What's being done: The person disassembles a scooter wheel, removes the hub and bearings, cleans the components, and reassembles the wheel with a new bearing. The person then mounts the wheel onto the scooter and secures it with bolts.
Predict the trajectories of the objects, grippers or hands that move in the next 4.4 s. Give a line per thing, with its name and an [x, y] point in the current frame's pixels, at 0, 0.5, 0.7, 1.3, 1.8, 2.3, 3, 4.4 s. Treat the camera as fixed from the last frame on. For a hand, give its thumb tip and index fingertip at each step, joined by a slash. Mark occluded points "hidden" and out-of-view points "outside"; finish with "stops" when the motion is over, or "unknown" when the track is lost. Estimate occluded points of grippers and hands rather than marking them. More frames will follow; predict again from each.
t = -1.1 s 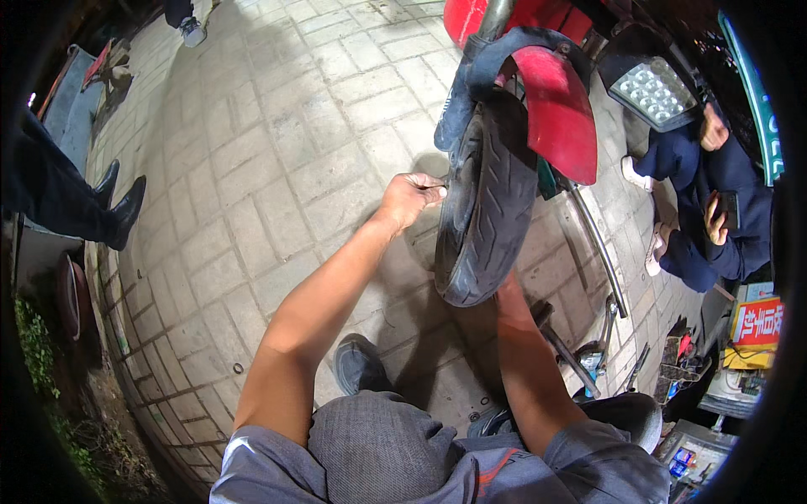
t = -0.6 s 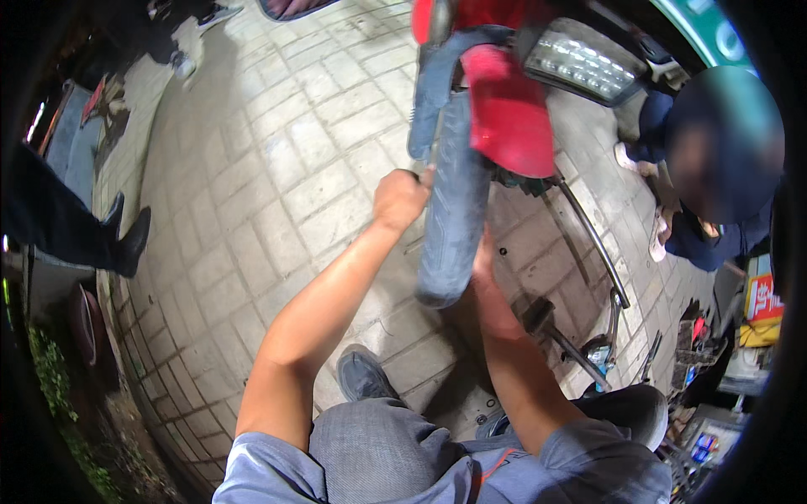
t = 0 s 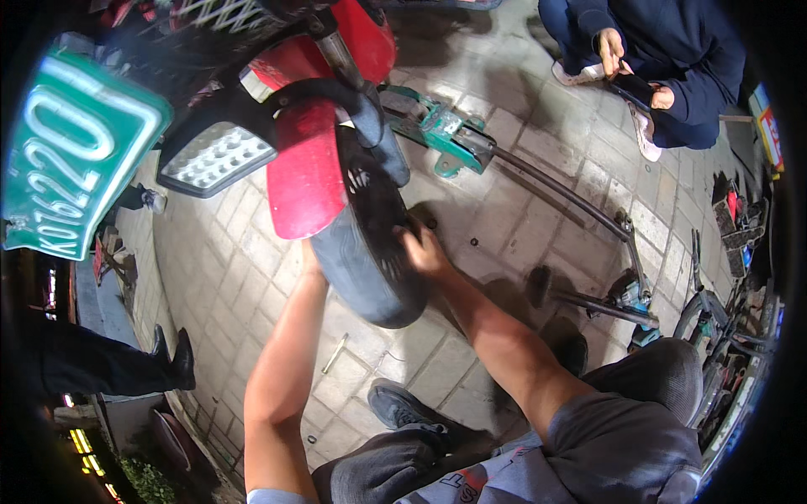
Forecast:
black scooter wheel with tire: [368, 239] [367, 237] [372, 241] [416, 211] [417, 220] [420, 210] [415, 212] [362, 231]
long metal axle bolt: [335, 354] [335, 354] [335, 354] [334, 353] [334, 352] [294, 273] [291, 238] hidden
left hand: [321, 209]/[336, 200] [320, 203]/[343, 201] [332, 207]/[352, 204] [339, 213]/[347, 211] [347, 354]/[338, 350] [317, 277]/[317, 273] [320, 224]/[322, 222] [327, 214]/[311, 199]
right hand: [398, 228]/[398, 215] [393, 210]/[391, 209] [400, 207]/[394, 211] [422, 195]/[409, 198] [413, 202]/[401, 205] [424, 197]/[410, 199] [424, 195]/[410, 200] [385, 203]/[381, 210]

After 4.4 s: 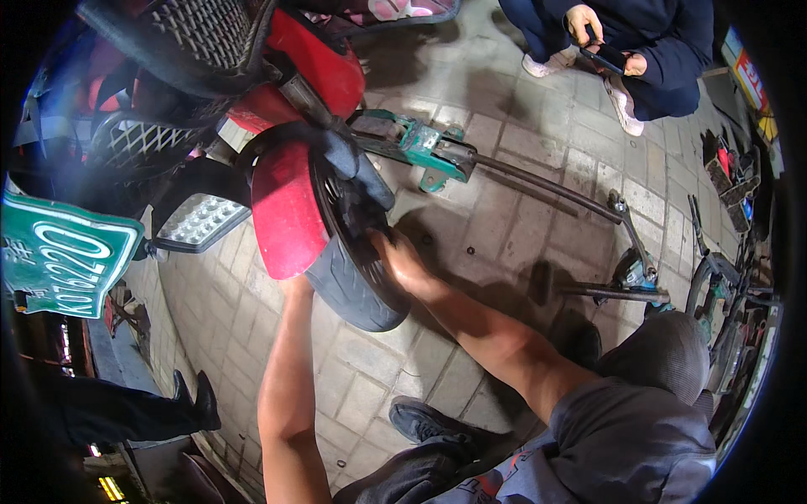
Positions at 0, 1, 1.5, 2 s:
black scooter wheel with tire: [356, 258] [381, 260] [401, 252] [390, 256]
left hand: [320, 246]/[303, 233] [290, 258]/[301, 265] [295, 256]/[312, 278] [305, 245]/[323, 269]
right hand: [373, 228]/[371, 234] [387, 223]/[377, 236] [396, 213]/[386, 227] [392, 213]/[379, 228]

